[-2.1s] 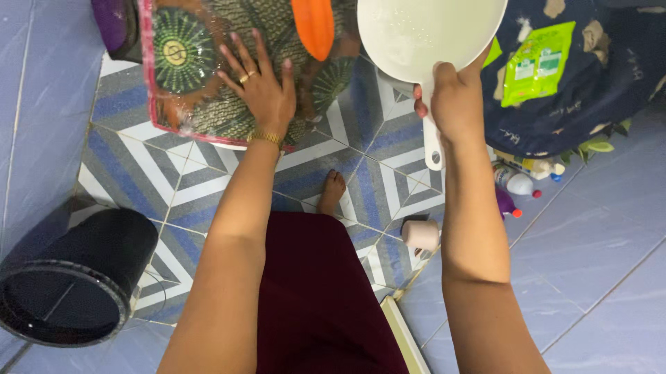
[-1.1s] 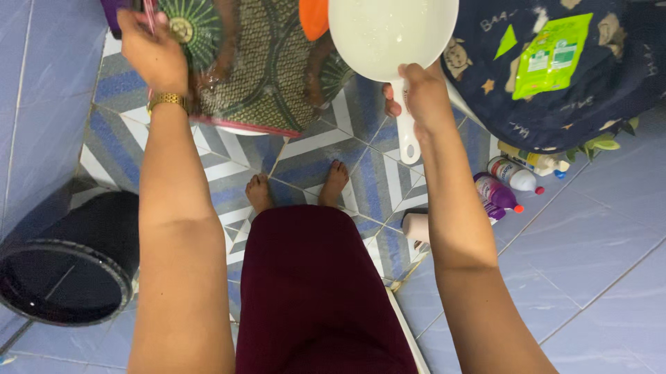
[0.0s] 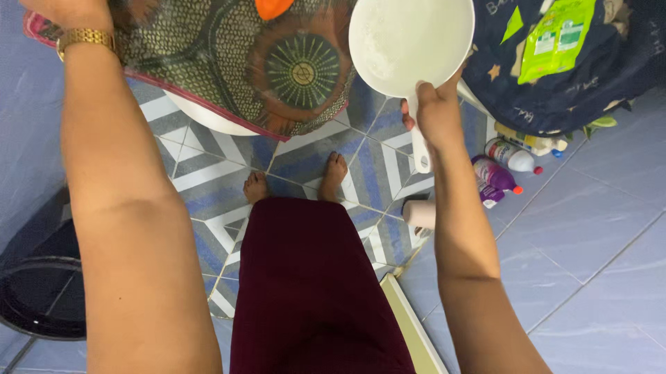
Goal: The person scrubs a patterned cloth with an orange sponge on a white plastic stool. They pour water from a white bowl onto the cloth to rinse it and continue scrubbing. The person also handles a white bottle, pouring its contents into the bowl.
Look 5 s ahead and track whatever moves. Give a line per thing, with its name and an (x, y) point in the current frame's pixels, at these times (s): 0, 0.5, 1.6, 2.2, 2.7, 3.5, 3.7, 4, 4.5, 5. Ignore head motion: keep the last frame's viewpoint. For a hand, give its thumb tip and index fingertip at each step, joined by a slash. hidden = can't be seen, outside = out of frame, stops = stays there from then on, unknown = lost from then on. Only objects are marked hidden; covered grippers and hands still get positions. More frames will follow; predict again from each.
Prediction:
green patterned cloth with pink trim: hidden hidden (261, 53) (261, 56) (259, 62) (258, 47) (248, 50) (259, 36) (252, 33) (252, 41)
white plastic water dipper with handle: (411, 39) (396, 49) (550, 100) (602, 81) (607, 81) (592, 88) stops
orange scrub brush: (273, 6) (273, 6) (273, 6) hidden hidden hidden hidden (212, 58) (194, 54) (245, 31)
right hand: (421, 85)/(439, 54) (413, 93)/(464, 53) (532, 149)/(531, 137) (585, 114)/(576, 112) (608, 122)/(571, 114) outside unknown

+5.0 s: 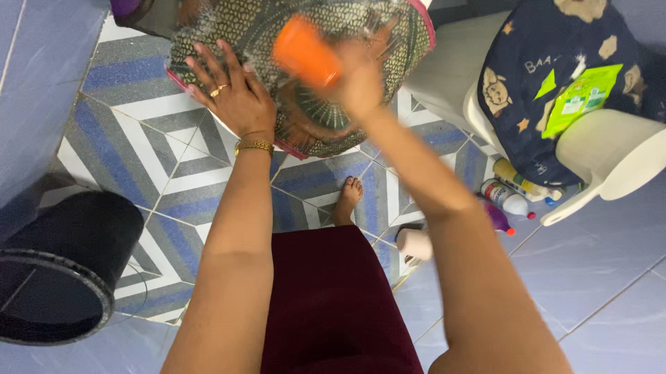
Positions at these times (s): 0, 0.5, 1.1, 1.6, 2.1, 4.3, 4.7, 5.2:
green patterned cloth with pink trim: (297, 57) (297, 24) (299, 17) (302, 21) (309, 17) (304, 69) (300, 67) (306, 55)
orange scrub brush: (307, 52) (360, 42) (337, 60) (301, 99) (294, 117) (329, 32) (313, 128) (247, 112)
left hand: (253, 68)/(221, 37) (271, 64)/(253, 34) (271, 69)/(260, 37) (271, 67)/(263, 39) (271, 64)/(263, 41) (283, 59)/(268, 15) (290, 60)/(270, 16) (275, 25)/(262, 11)
right hand: (309, 72)/(325, 42) (345, 76)/(366, 49) (331, 90)/(354, 67) (309, 119)/(333, 92) (302, 133)/(322, 101) (315, 41)/(341, 12) (312, 134)/(320, 109) (253, 117)/(248, 87)

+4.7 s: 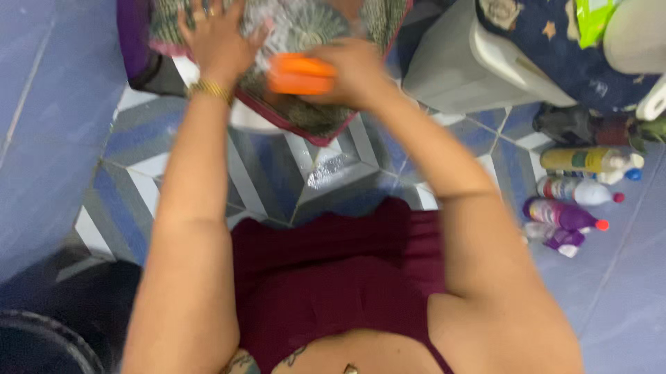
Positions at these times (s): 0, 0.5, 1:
green patterned cloth with pink trim: (283, 42) (293, 52) (287, 53)
orange scrub brush: (302, 75) (230, 76) (308, 75)
left hand: (269, 28)/outside (254, 20)/(245, 25) (274, 75)/(247, 19)
right hand: (306, 93)/(305, 54) (240, 93)/(227, 51) (311, 99)/(318, 62)

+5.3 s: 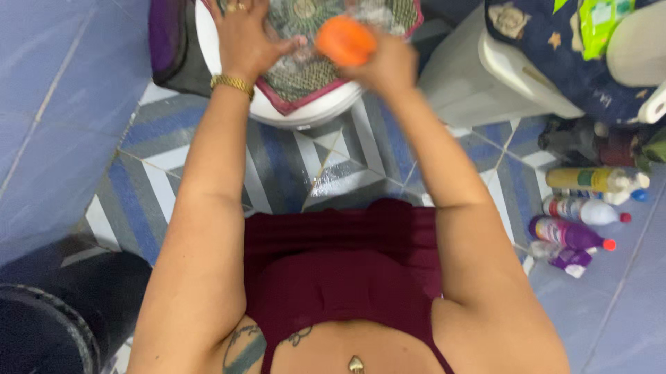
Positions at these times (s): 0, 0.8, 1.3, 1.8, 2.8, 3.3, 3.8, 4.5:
green patterned cloth with pink trim: (310, 31) (312, 20) (307, 30) (301, 39) (287, 7) (284, 11) (287, 28) (275, 17)
orange scrub brush: (347, 42) (277, 85) (269, 84) (382, 23) (368, 69) (382, 48) outside (345, 2)
right hand: (341, 68)/(356, 31) (299, 100)/(318, 80) (302, 95)/(316, 76) (372, 37)/(401, 17) (371, 87)/(378, 46) (371, 56)/(391, 25) outside (331, 16)/outside

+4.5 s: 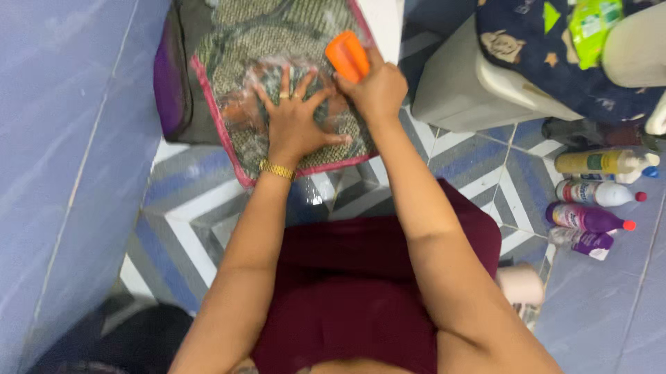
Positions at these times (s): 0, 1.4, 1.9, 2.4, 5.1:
green patterned cloth with pink trim: (286, 83) (304, 86) (294, 106) (294, 113) (291, 119)
orange scrub brush: (349, 56) (340, 46) (354, 48) (384, 81) (376, 72)
left hand: (348, 141)/(332, 91) (344, 100)/(314, 49) (334, 57)/(311, 40) (339, 103)/(327, 69) (350, 74)/(345, 57)
right hand: (337, 71)/(364, 41) (333, 69)/(353, 28) (341, 61)/(366, 33) (384, 112)/(386, 76) (366, 104)/(382, 71)

